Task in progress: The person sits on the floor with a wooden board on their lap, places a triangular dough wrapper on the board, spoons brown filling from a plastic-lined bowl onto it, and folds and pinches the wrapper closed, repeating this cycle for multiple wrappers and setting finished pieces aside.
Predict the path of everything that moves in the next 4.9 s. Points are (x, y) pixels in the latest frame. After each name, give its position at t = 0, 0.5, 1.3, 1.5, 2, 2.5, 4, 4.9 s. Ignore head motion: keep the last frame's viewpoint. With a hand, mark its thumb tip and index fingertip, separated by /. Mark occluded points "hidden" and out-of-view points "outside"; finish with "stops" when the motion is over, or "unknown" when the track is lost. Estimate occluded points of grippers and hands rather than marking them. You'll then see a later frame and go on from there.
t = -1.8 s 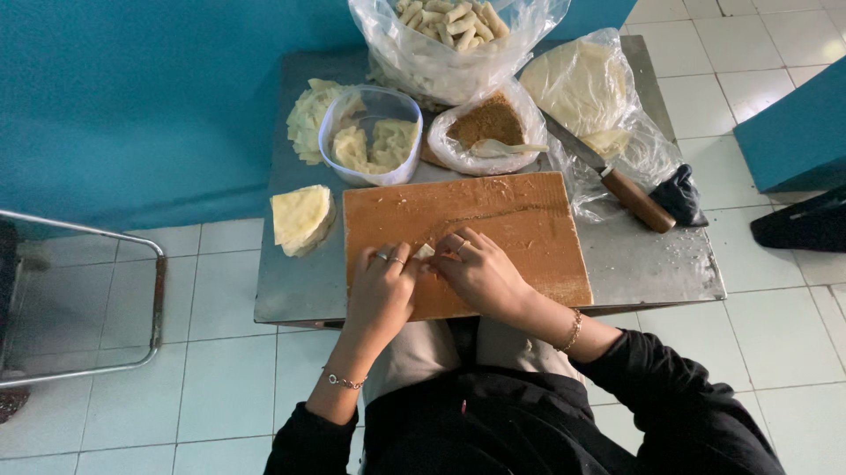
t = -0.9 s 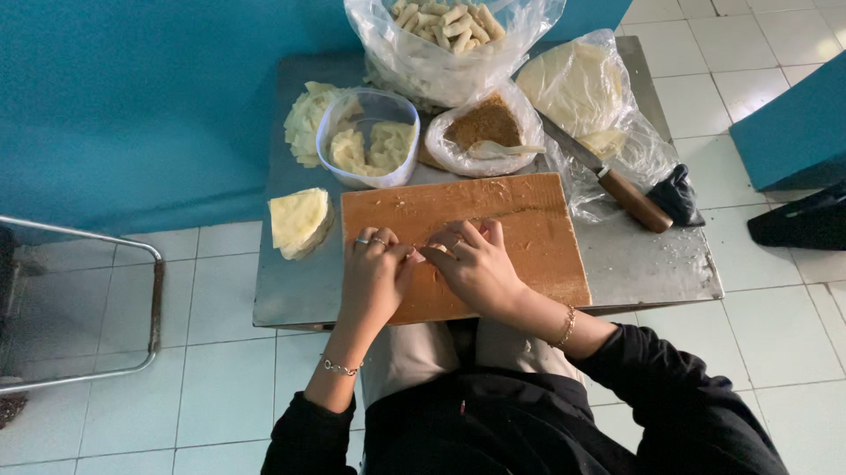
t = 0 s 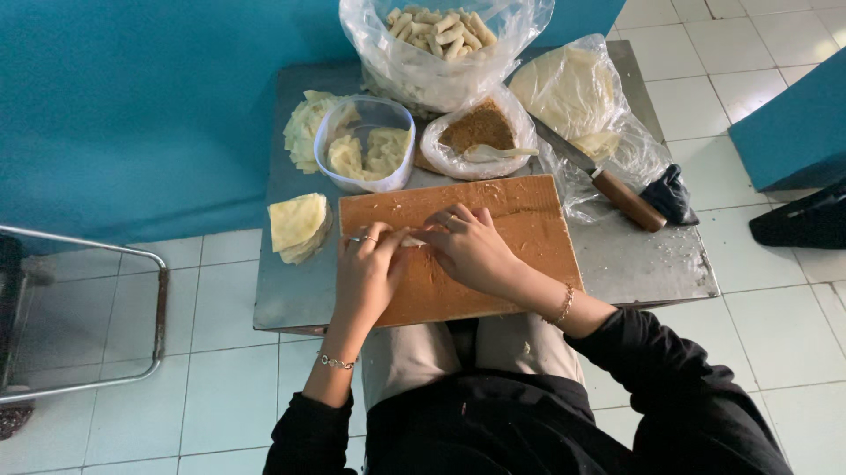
thin bunch of pale dough wrappers: hidden hidden hidden hidden hidden (309, 190) (397, 192) (297, 210)
pale square dough wrapper: hidden hidden hidden hidden hidden hidden (461, 135) (421, 159)
left hand: (406, 255)/(406, 231) (329, 227)/(325, 218) (299, 169)/(261, 169) (295, 173)/(262, 159) (290, 174)/(272, 149) (294, 169)/(284, 152) (382, 181)/(373, 151) (429, 178)/(417, 151)
right hand: (434, 254)/(414, 237) (420, 238)/(416, 226) (427, 102)/(422, 44) (449, 162)/(446, 119) (454, 155)/(448, 125) (456, 149)/(449, 133) (479, 130)/(473, 129) (434, 174)/(434, 159)

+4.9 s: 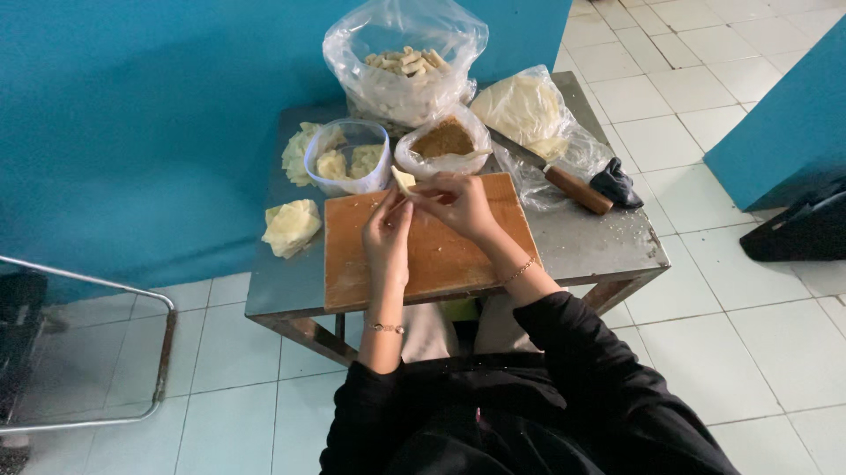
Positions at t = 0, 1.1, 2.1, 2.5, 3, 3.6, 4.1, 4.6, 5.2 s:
pale square dough wrapper: hidden hidden (399, 231) (349, 233) stops
pale square dough wrapper: (404, 182) (395, 200) (444, 177) (426, 181) (414, 225) (440, 227) (430, 219) (411, 225) (433, 214)
left hand: (411, 196)/(400, 175) (407, 216)/(395, 193) (376, 223)/(377, 212) (403, 232)/(379, 205) (405, 222)/(391, 194) (429, 249)/(429, 246) (433, 238)/(425, 220) (405, 229)/(398, 211) (430, 240)/(418, 224)
right hand: (417, 196)/(417, 184) (413, 223)/(409, 214) (466, 150)/(462, 155) (442, 174)/(441, 170) (423, 203)/(422, 202) (450, 237)/(443, 232) (454, 226)/(436, 220) (424, 257)/(424, 242) (440, 237)/(432, 234)

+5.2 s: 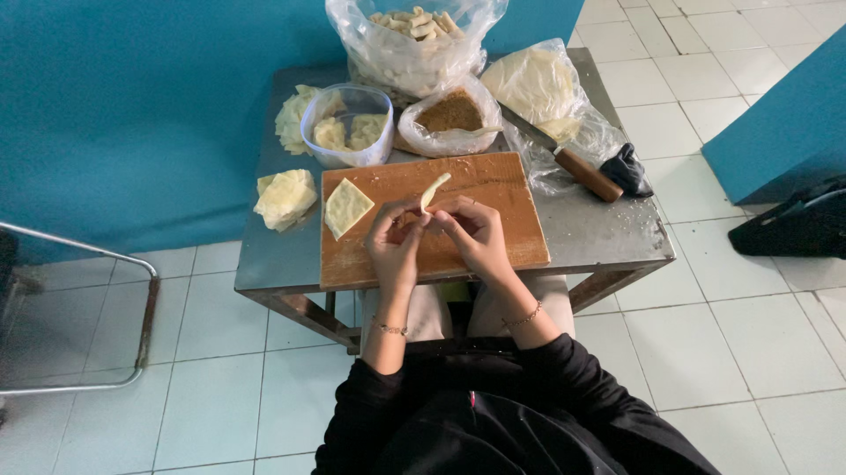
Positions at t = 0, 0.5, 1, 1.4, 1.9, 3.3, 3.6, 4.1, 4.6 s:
pale square dough wrapper: hidden hidden hidden hidden hidden (422, 193) (420, 196) (419, 200) (406, 218)
pale square dough wrapper: (432, 191) (447, 199) (445, 200) (442, 204) (439, 189) (441, 210) (440, 207) (436, 222) (464, 197)
left hand: (428, 219)/(417, 201) (430, 218)/(432, 205) (430, 218)/(426, 202) (425, 218)/(418, 200) (435, 214)/(429, 211) (424, 216)/(421, 219) (437, 214)/(421, 219) (412, 211)/(410, 221) (390, 215)/(371, 203)
right hand: (439, 217)/(430, 213) (443, 214)/(436, 213) (441, 216)/(437, 215) (439, 220)/(437, 218) (441, 211)/(439, 215) (436, 210)/(435, 205) (440, 206)/(444, 214) (446, 205)/(446, 216) (493, 186)/(481, 186)

